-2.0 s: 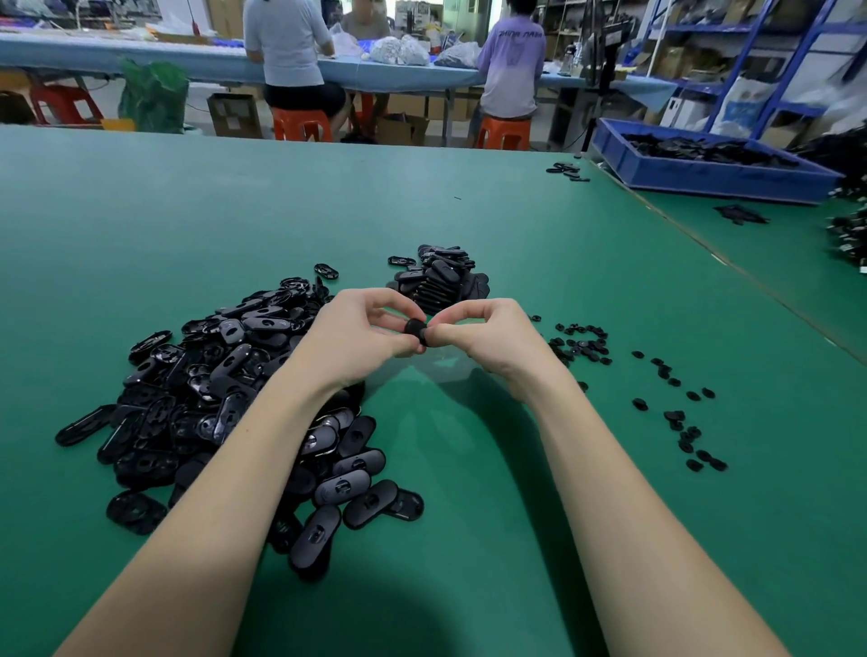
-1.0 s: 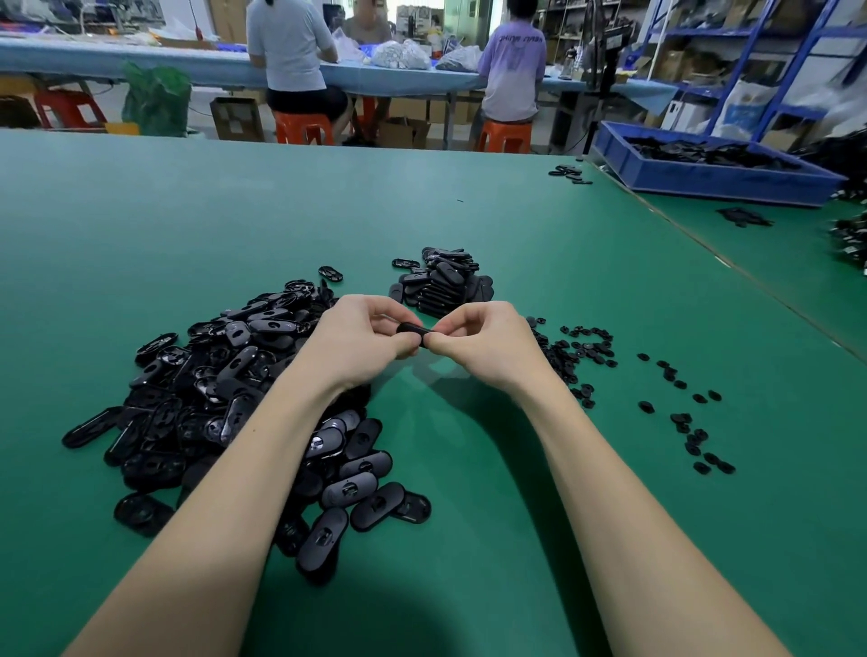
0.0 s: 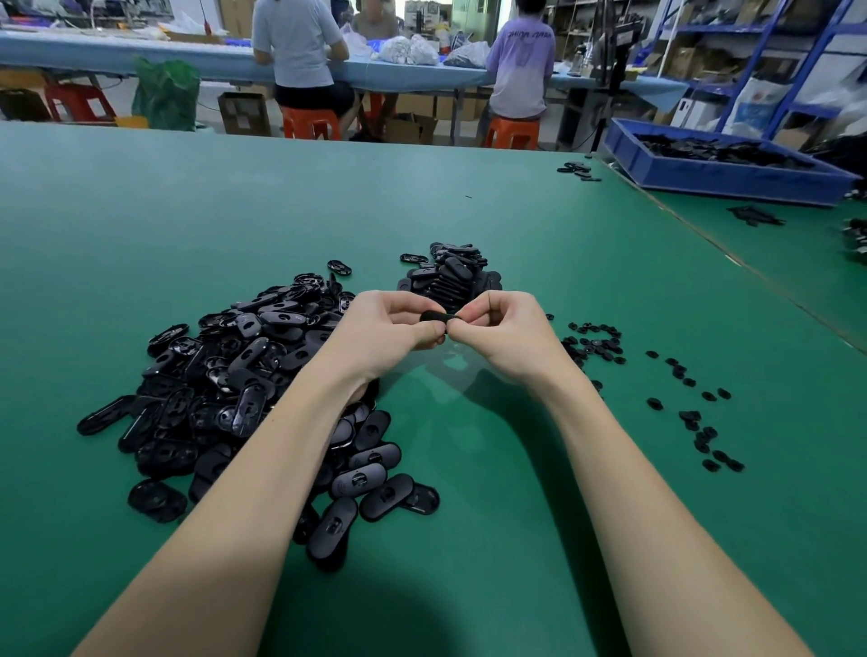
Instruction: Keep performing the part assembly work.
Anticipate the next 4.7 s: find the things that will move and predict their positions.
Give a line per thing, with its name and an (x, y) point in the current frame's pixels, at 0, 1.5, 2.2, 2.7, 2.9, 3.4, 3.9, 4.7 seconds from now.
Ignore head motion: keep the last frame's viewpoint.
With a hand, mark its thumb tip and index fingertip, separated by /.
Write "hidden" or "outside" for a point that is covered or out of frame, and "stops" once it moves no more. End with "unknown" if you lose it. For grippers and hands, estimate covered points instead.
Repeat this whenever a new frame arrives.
black oval plastic plate: (436, 317) (431, 310) (460, 258) hidden hidden hidden hidden hidden
black oval plastic plate: (371, 429) (371, 429) (371, 429) (371, 429) (371, 429) (371, 429) (379, 430) (432, 349)
left hand: (441, 333)/(443, 318) (425, 319)/(434, 301) (435, 323)/(430, 310) (383, 335)/(419, 336) (382, 330)/(414, 334) (366, 311)/(399, 319) (364, 315)/(399, 318) (445, 332)/(447, 334)
right hand: (446, 324)/(458, 325) (436, 326)/(450, 300) (464, 256)/(472, 249) (447, 342)/(445, 346) (420, 394)/(400, 392) (390, 431)/(373, 409) (398, 427)/(376, 413) (439, 354)/(439, 345)

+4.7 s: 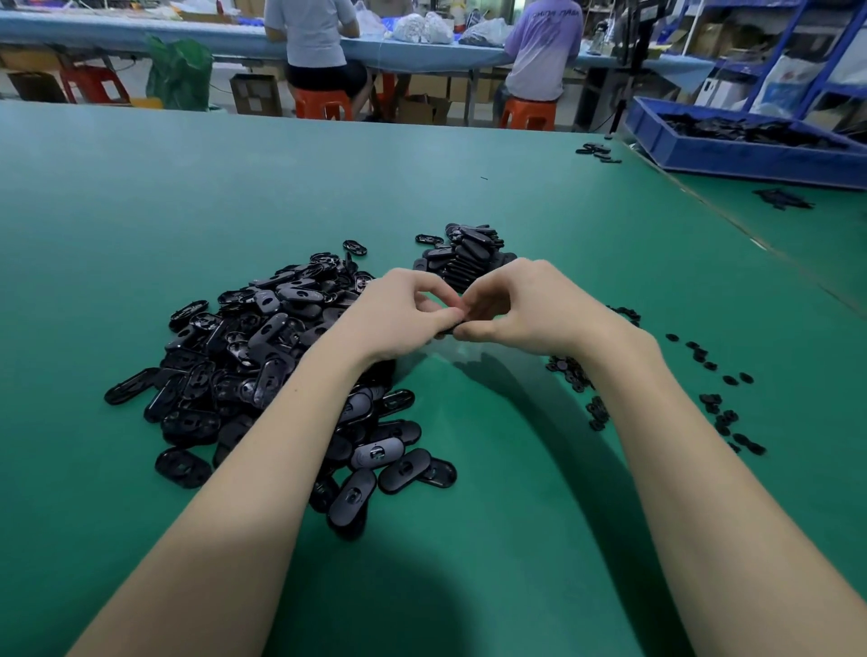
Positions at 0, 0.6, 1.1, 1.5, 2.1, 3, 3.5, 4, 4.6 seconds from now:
black oval plastic plate: (448, 328) (457, 325) (456, 321) (457, 316) (455, 311) (465, 304) (467, 303) (465, 309) (459, 313)
small black round insert: hidden hidden hidden hidden (503, 309) (478, 300) (477, 301) hidden hidden
left hand: (462, 311)/(464, 313) (440, 321)/(456, 319) (436, 331)/(457, 317) (441, 327)/(459, 307) (443, 322)/(457, 301) (460, 314)/(466, 293) (461, 315)/(467, 293) (456, 318)/(466, 297) (444, 321)/(462, 305)
right hand: (455, 332)/(456, 324) (581, 307)/(549, 307) (530, 316)/(532, 314) (542, 321)/(533, 315) (513, 309)/(495, 310) (484, 297)/(484, 294) (477, 304)/(478, 299) (471, 309)/(482, 303) (466, 308)/(475, 313)

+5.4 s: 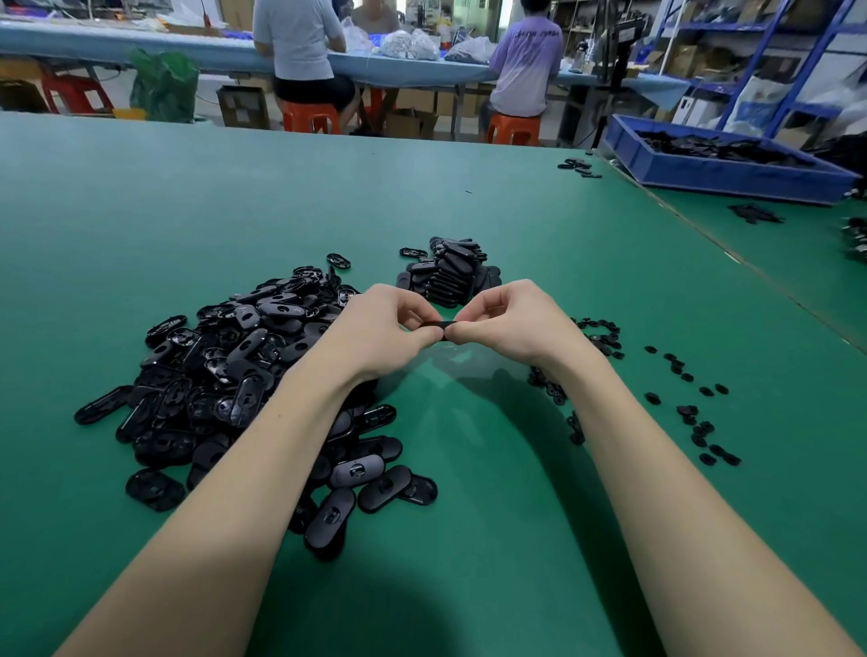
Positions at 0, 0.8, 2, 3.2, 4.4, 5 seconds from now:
black oval plastic plate: (443, 326) (441, 334) (440, 316) (438, 246) hidden hidden
left hand: (441, 330)/(444, 331) (442, 341)/(447, 337) (436, 314)/(432, 320) (443, 235)/(444, 240) (454, 316)/(449, 328) (426, 327)/(435, 317)
right hand: (445, 330)/(456, 331) (448, 339)/(460, 341) (447, 323)/(452, 341) (479, 334)/(451, 325) (468, 327)/(469, 322) (528, 323)/(510, 312)

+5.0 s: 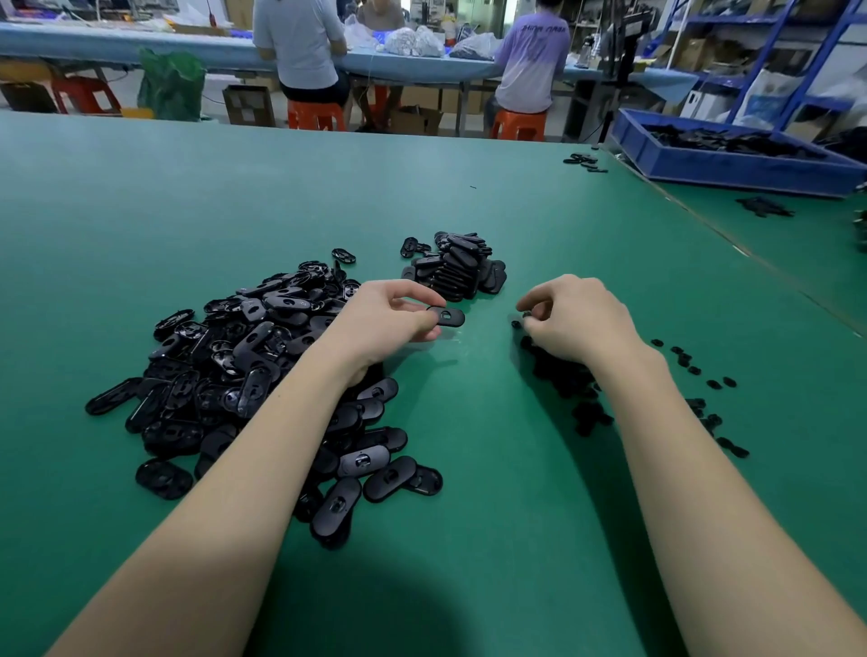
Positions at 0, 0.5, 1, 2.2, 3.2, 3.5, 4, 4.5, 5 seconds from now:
black oval plastic plate: (447, 317) (446, 312) (450, 310) (451, 308) (453, 301) (449, 302) (449, 304) (447, 306) (472, 243)
small black round insert: (516, 325) (514, 332) (461, 302) hidden hidden hidden hidden hidden hidden
left hand: (431, 320)/(440, 310) (428, 327)/(439, 310) (434, 323)/(441, 307) (439, 319)/(448, 307) (452, 302)/(450, 304) (452, 309)/(454, 306) (455, 308)/(459, 309) (449, 309)/(451, 310) (414, 302)/(419, 307)
right hand: (533, 316)/(516, 306) (519, 326)/(518, 318) (469, 301)/(458, 298) (465, 300)/(463, 304) (457, 301)/(470, 302) (455, 304)/(465, 304) (458, 309)/(472, 309) (454, 314)/(467, 310) (476, 241)/(476, 237)

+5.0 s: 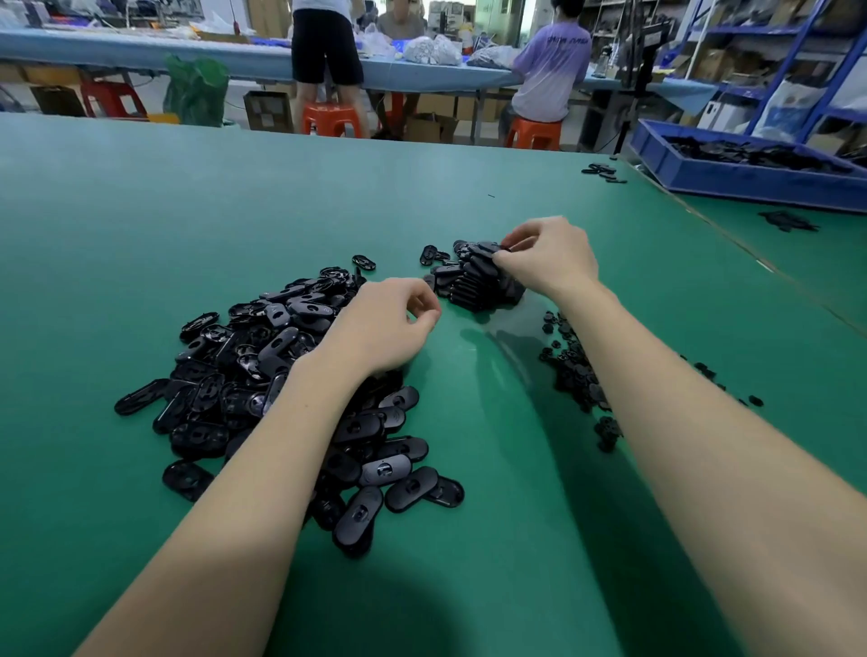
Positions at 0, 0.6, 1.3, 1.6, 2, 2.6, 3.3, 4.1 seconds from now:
small black round insert: hidden hidden hidden hidden hidden hidden (538, 358) (483, 338)
left hand: (435, 311)/(440, 316) (405, 311)/(424, 315) (448, 314)/(458, 313) (474, 323)/(491, 302) (472, 341)/(492, 312) (468, 351)/(462, 335) (464, 353)/(460, 339) (470, 349)/(462, 336)
right hand: (498, 252)/(497, 248) (459, 283)/(455, 285) (476, 329)/(477, 323) (489, 317)/(497, 308) (484, 324)/(499, 305) (531, 348)/(531, 342) (540, 353)/(541, 348) (485, 340)/(485, 335)

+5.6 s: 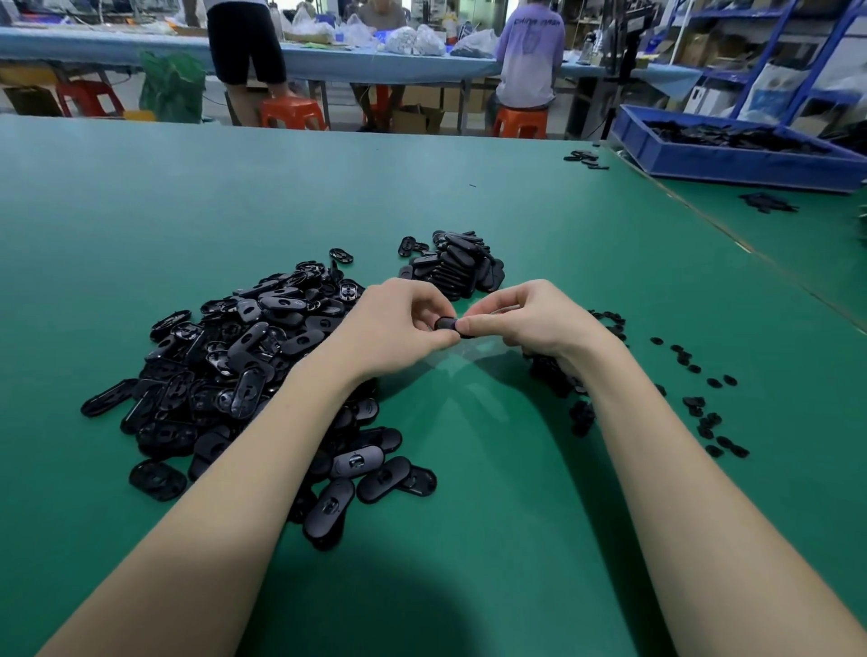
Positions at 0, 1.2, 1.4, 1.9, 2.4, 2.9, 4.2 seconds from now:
black oval plastic plate: (450, 325) (446, 322) (444, 317) (444, 315) (444, 318) (444, 317) (460, 235)
left hand: (456, 336)/(455, 327) (446, 326)/(446, 327) (450, 322)/(442, 320) (446, 322)/(442, 319) (446, 326)/(443, 324) (445, 323)/(440, 326) (452, 223)/(463, 233)
right hand: (453, 327)/(466, 328) (451, 325)/(459, 327) (451, 323)/(460, 324) (451, 319)/(461, 324) (451, 323)/(460, 326) (451, 323)/(461, 325) (477, 300)/(480, 308)

